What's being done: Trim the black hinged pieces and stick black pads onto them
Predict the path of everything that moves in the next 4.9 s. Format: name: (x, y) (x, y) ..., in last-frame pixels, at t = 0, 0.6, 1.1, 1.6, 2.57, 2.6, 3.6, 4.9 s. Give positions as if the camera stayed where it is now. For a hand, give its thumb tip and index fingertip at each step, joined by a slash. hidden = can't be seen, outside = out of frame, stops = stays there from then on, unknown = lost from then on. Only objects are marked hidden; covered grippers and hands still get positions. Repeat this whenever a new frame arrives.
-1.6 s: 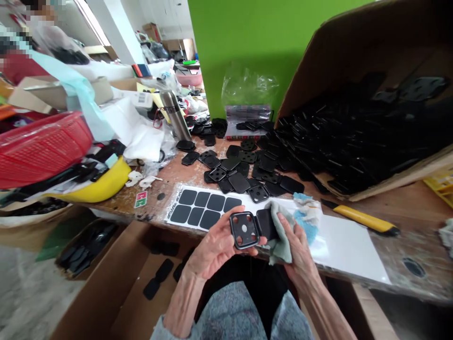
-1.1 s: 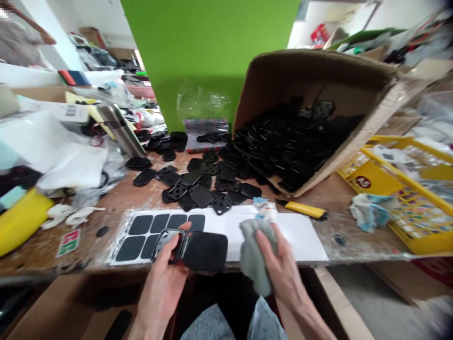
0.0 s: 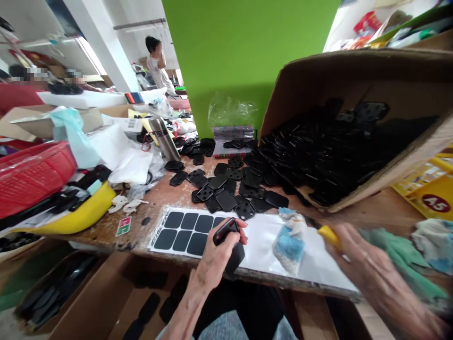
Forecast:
yellow utility knife: hidden (260, 259) (286, 234) (315, 239) (292, 229) (291, 231) (293, 275) (301, 276)
black hinged piece: (229, 242) (231, 241) (227, 228) (248, 208) hidden hidden hidden hidden
black hinged piece: hidden hidden hidden hidden (272, 211) (273, 213) (252, 256) (254, 258)
left hand: (239, 232)/(245, 228) (238, 234)/(244, 231) (237, 224)/(243, 218) (258, 194)/(250, 184) (257, 207)/(267, 206) (259, 210)/(267, 208) (246, 252)/(259, 257) (230, 253)/(244, 245)

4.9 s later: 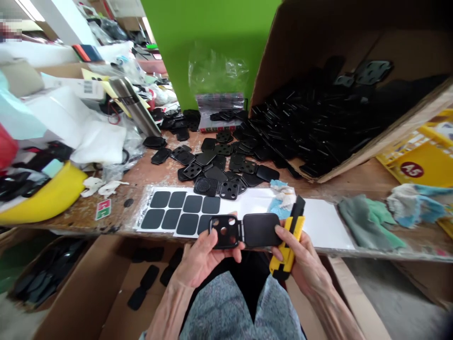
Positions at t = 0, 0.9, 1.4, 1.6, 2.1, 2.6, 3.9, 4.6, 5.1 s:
yellow utility knife: (288, 243) (246, 232) (247, 218) (258, 214) (266, 184) (264, 182) (267, 214) (282, 236) (299, 229)
black hinged piece: (243, 231) (213, 218) (216, 221) (218, 215) (245, 178) (244, 177) hidden hidden hidden
black hinged piece: hidden hidden hidden hidden hidden hidden (243, 218) (239, 225) (250, 224)
left hand: (219, 229)/(234, 219) (223, 215)/(224, 198) (219, 224)/(226, 205) (209, 205)/(214, 190) (181, 154)/(174, 154) (187, 147)/(181, 147) (243, 228)/(238, 200) (229, 219)/(243, 227) (229, 222)/(240, 235)
right hand: (278, 227)/(278, 227) (258, 233)/(239, 213) (266, 222)/(247, 206) (250, 215)/(250, 216) (253, 177)/(258, 181) (252, 176)/(255, 179) (249, 212)/(247, 204) (265, 235)/(259, 228) (285, 214)/(284, 217)

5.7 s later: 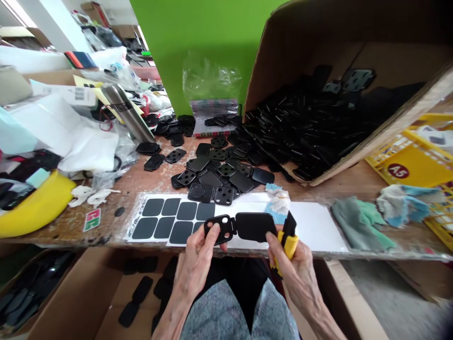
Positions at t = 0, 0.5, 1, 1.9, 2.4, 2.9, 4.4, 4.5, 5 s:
yellow utility knife: (287, 245) (268, 261) (282, 256) (275, 262) (269, 231) (271, 197) (263, 197) (260, 198) (270, 241)
black hinged piece: (239, 228) (230, 232) (236, 235) (232, 233) (232, 225) (249, 180) hidden hidden hidden
black hinged piece: hidden hidden hidden hidden hidden hidden (208, 195) (212, 202) (220, 233)
left hand: (221, 228)/(224, 233) (217, 229)/(220, 232) (218, 230)/(224, 228) (201, 219)/(210, 210) (210, 218)/(221, 213) unknown
right hand: (269, 235)/(269, 233) (252, 250)/(250, 246) (272, 237)/(270, 236) (267, 241)/(266, 242) (245, 229)/(258, 227) (261, 180)/(262, 190) (247, 183)/(245, 177) (246, 186)/(243, 178) (252, 229)/(255, 228)

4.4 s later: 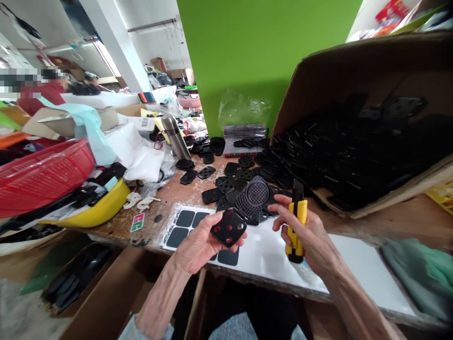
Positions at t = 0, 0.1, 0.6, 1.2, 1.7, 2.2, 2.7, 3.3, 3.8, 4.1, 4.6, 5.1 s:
yellow utility knife: (297, 223) (295, 223) (307, 273) (297, 321) (308, 252) (294, 221) (282, 238) (263, 279) (271, 312) (306, 289) (326, 281) (317, 281)
black hinged piece: (242, 213) (246, 221) (252, 254) (244, 276) (271, 221) (271, 201) hidden hidden hidden hidden hidden hidden
black hinged piece: (211, 195) (211, 195) (211, 195) (211, 195) (211, 195) (213, 194) (224, 211) (248, 240) (253, 262) (258, 264) (263, 268) (261, 265)
left hand: (223, 213)/(239, 223) (226, 218)/(243, 231) (216, 232)/(241, 265) (226, 254)/(228, 230) (211, 204)/(212, 202) (214, 202)/(214, 192) (215, 210)/(232, 218) (247, 233)/(248, 220) unknown
right hand: (281, 206)/(277, 200) (280, 209)/(275, 201) (287, 256)/(288, 255) (285, 306)/(270, 284) (292, 232)/(294, 246) (284, 204)/(282, 209) (266, 218)/(263, 216) (266, 272)/(252, 241) (275, 300)/(260, 267) (289, 288)/(275, 269) (304, 266)/(302, 266) (302, 263)/(296, 256)

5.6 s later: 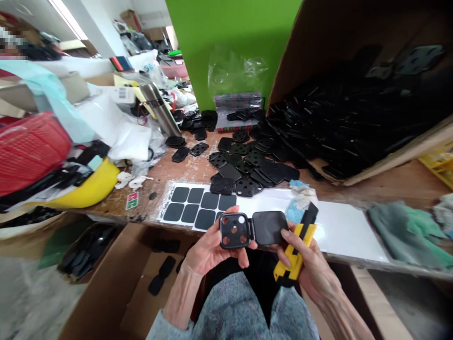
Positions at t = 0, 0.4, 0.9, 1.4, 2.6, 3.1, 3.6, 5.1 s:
yellow utility knife: (297, 246) (290, 245) (289, 203) (285, 193) (267, 251) (307, 250) (312, 254) (295, 242)
black hinged piece: (253, 230) (244, 219) (255, 184) (263, 172) hidden hidden hidden hidden
black hinged piece: (199, 148) (199, 148) (199, 148) (197, 147) (252, 215) (261, 225) (259, 234) (234, 215)
left hand: (221, 233)/(236, 210) (215, 208)/(231, 201) (228, 176)/(228, 174) (201, 149)/(196, 147) (250, 210)/(252, 197) (252, 227)/(260, 227) (244, 229)/(251, 230) (233, 204)/(236, 193)
right hand: (284, 229)/(282, 227) (280, 230)/(279, 226) (281, 185)/(285, 188) (276, 177)/(278, 183) (272, 246)/(261, 219) (290, 236)/(289, 237) (304, 232)/(298, 232) (282, 239)/(277, 218)

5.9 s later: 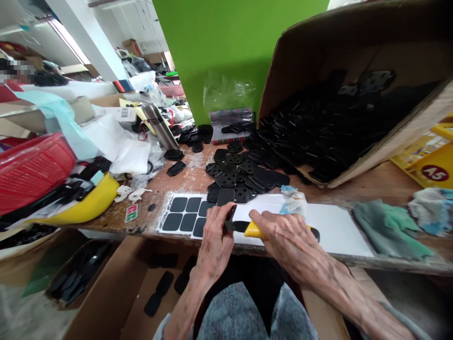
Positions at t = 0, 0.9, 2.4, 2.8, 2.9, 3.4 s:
yellow utility knife: (258, 230) (283, 233) (356, 205) (336, 206) (331, 196) (344, 212)
blue and white rag: (292, 202) (292, 202) (332, 195) (362, 202) stops
black hinged piece: (229, 219) (243, 220) hidden hidden hidden hidden
left hand: (233, 222)/(240, 204) (218, 201)/(232, 190) (232, 184)/(230, 175) (258, 217)/(255, 202) (258, 218)/(255, 202) (229, 197)/(229, 186)
right hand: (271, 234)/(252, 225) (267, 224)/(266, 225) (348, 210)/(352, 202) (333, 210)/(335, 203) (317, 212)/(319, 201) (279, 230)/(270, 214)

